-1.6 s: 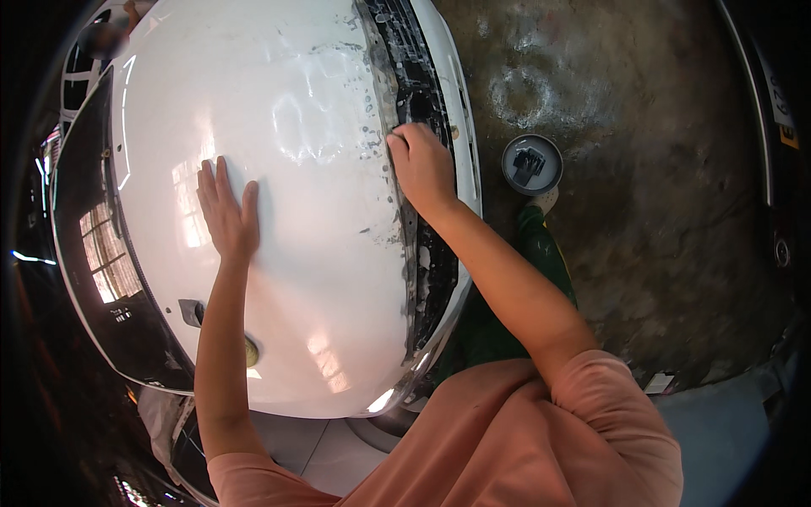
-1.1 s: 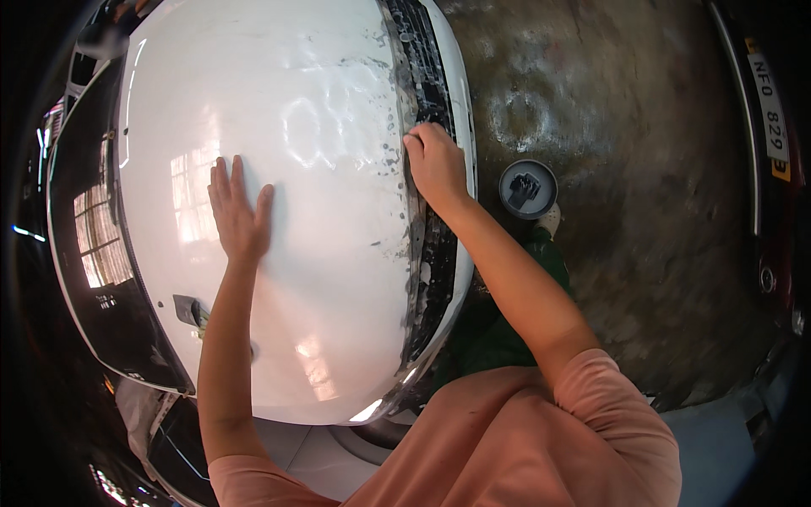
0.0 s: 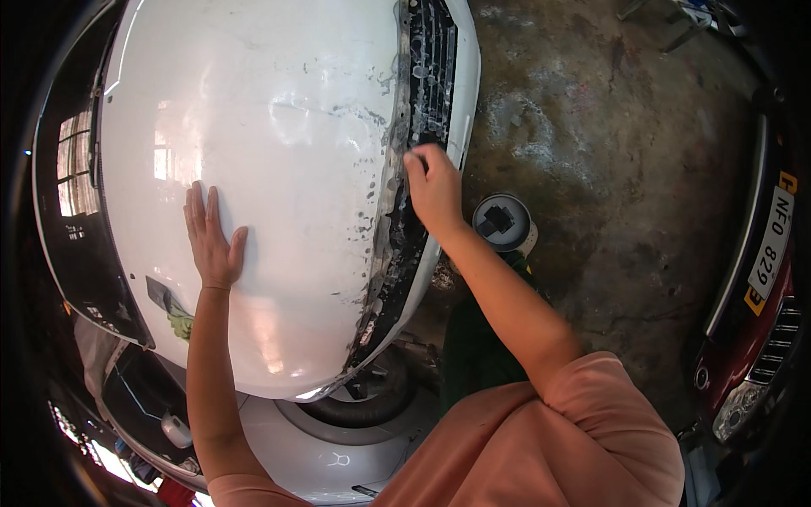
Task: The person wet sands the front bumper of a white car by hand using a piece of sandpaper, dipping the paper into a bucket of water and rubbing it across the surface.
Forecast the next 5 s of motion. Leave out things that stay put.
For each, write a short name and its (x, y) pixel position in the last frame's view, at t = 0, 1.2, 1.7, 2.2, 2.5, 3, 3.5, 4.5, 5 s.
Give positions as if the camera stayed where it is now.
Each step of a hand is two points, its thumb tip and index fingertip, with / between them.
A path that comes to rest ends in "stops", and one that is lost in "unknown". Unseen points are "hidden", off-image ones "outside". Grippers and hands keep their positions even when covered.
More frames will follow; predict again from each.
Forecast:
dark piece of sandpaper: (417, 157) (410, 185) (397, 183) (395, 187) (404, 150) (413, 93) (420, 10) (510, 236) (501, 219)
right hand: (408, 159)/(413, 158) (405, 182)/(411, 181) (388, 187)/(397, 187) (388, 181)/(396, 180) (396, 139)/(402, 141) (401, 89)/(407, 92) (409, 15)/(412, 17) (501, 237)/(508, 234) (503, 220)/(504, 219)

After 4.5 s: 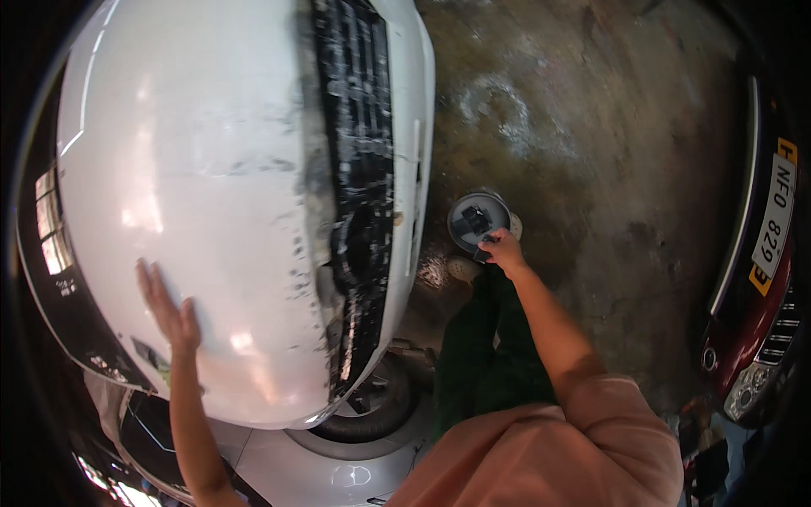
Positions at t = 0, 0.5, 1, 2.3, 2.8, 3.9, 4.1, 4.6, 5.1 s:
dark piece of sandpaper: (488, 240) (481, 215) (489, 217) (620, 261) (557, 224) (258, 342) (272, 341) (255, 356) (305, 329)
right hand: (478, 242)/(486, 237) (483, 216)/(484, 214) (491, 216)/(492, 213) (632, 247)/(620, 244) (585, 201)/(578, 189) (170, 250)/(141, 250) (167, 252)/(139, 252) (170, 255)/(143, 264) (168, 252)/(142, 261)

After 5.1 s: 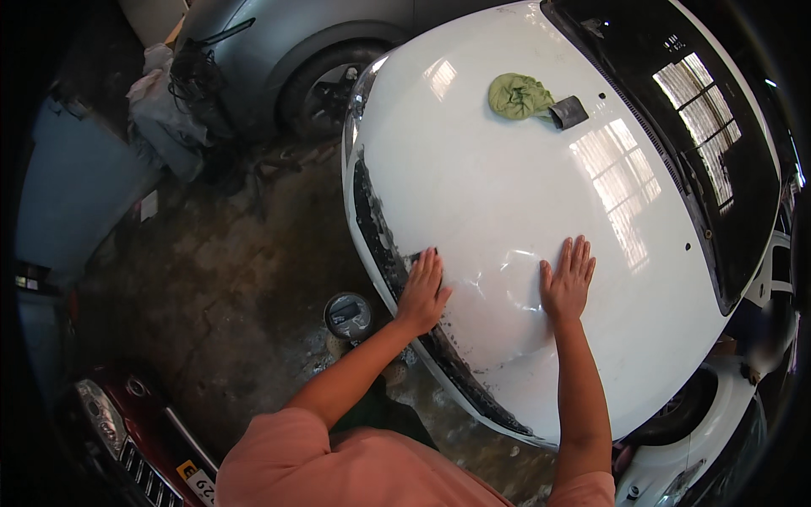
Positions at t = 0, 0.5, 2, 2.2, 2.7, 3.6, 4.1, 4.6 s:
dark piece of sandpaper: (423, 264) (437, 242) (407, 248) (430, 206) (423, 199) (381, 164) (441, 191) (486, 252)
left hand: (455, 283)/(443, 250) (464, 262)/(453, 226) (414, 287)/(420, 249) (437, 236)/(439, 200) (432, 227)/(434, 194) (402, 178)/(387, 153) (463, 216)/(452, 182) (502, 273)/(493, 238)

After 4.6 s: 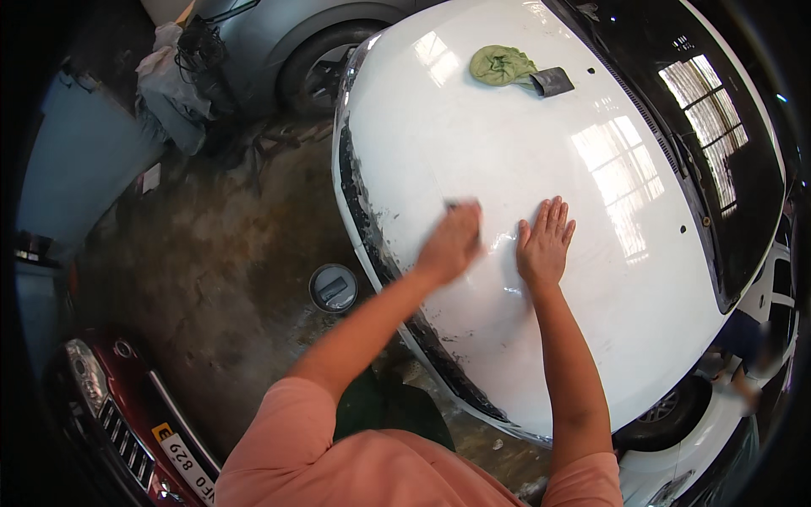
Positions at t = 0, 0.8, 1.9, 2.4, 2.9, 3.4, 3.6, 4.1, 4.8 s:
dark piece of sandpaper: (463, 215) (484, 279) (431, 294) (407, 256) (394, 230) (445, 308) (434, 255) (472, 236) (480, 220)
left hand: (478, 237)/(470, 201) (501, 296)/(488, 257) (450, 303)/(426, 275) (426, 262)/(400, 240) (406, 228)/(388, 218) (467, 317)/(444, 287) (460, 274)/(435, 241) (498, 266)/(483, 229) (508, 256)/(495, 220)

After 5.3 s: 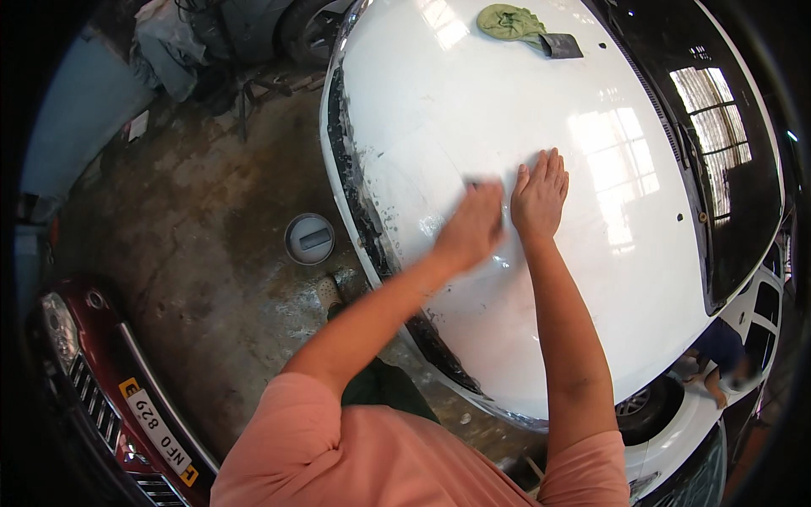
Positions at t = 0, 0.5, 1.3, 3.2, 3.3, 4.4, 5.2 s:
dark piece of sandpaper: (483, 194) (458, 220) (369, 166) (376, 208) (378, 211) (384, 310) hidden
left hand: (498, 236)/(495, 194) (481, 261)/(469, 217) (400, 180)/(369, 156) (407, 220)/(371, 196) (411, 228)/(375, 203) (374, 330)/(378, 306) (175, 322)/(184, 329)
right hand: (526, 170)/(546, 155) (525, 168)/(545, 153) (521, 164)/(542, 148) (520, 163)/(543, 147) (521, 163)/(544, 147) (521, 165)/(545, 149) (427, 256)/(465, 258)

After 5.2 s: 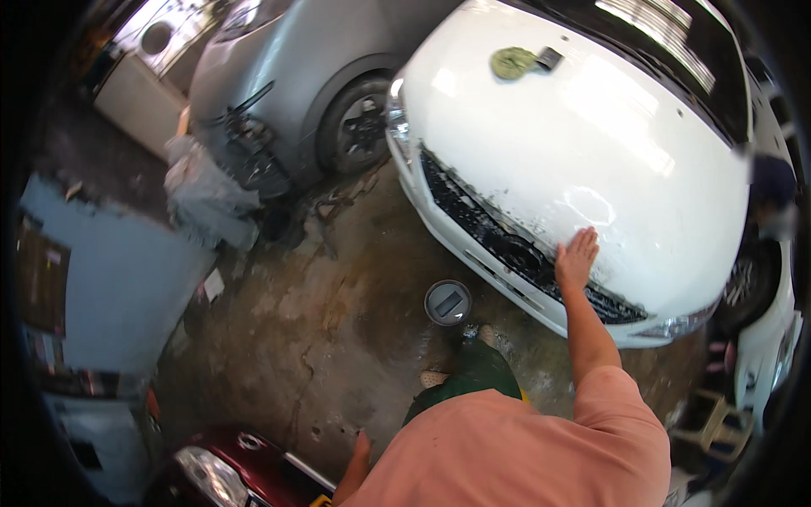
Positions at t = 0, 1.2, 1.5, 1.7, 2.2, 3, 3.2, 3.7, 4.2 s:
dark piece of sandpaper: hidden (450, 308) (454, 308) (456, 308) (463, 308) (529, 187) (595, 193) (625, 212) (621, 193)
left hand: (357, 422)/(365, 426) (446, 310)/(447, 314) (448, 321)/(453, 324) (453, 317)/(455, 321) (387, 313)/(387, 312) (517, 154)/(522, 142) (561, 130)/(567, 115) stops
right hand: (562, 245)/(586, 230) (453, 310)/(461, 309) (453, 312)/(459, 314) (463, 314)/(469, 312) (462, 310)/(468, 301) (518, 186)/(539, 178) (575, 190)/(599, 191) (602, 190)/(629, 200) (601, 174)/(627, 185)

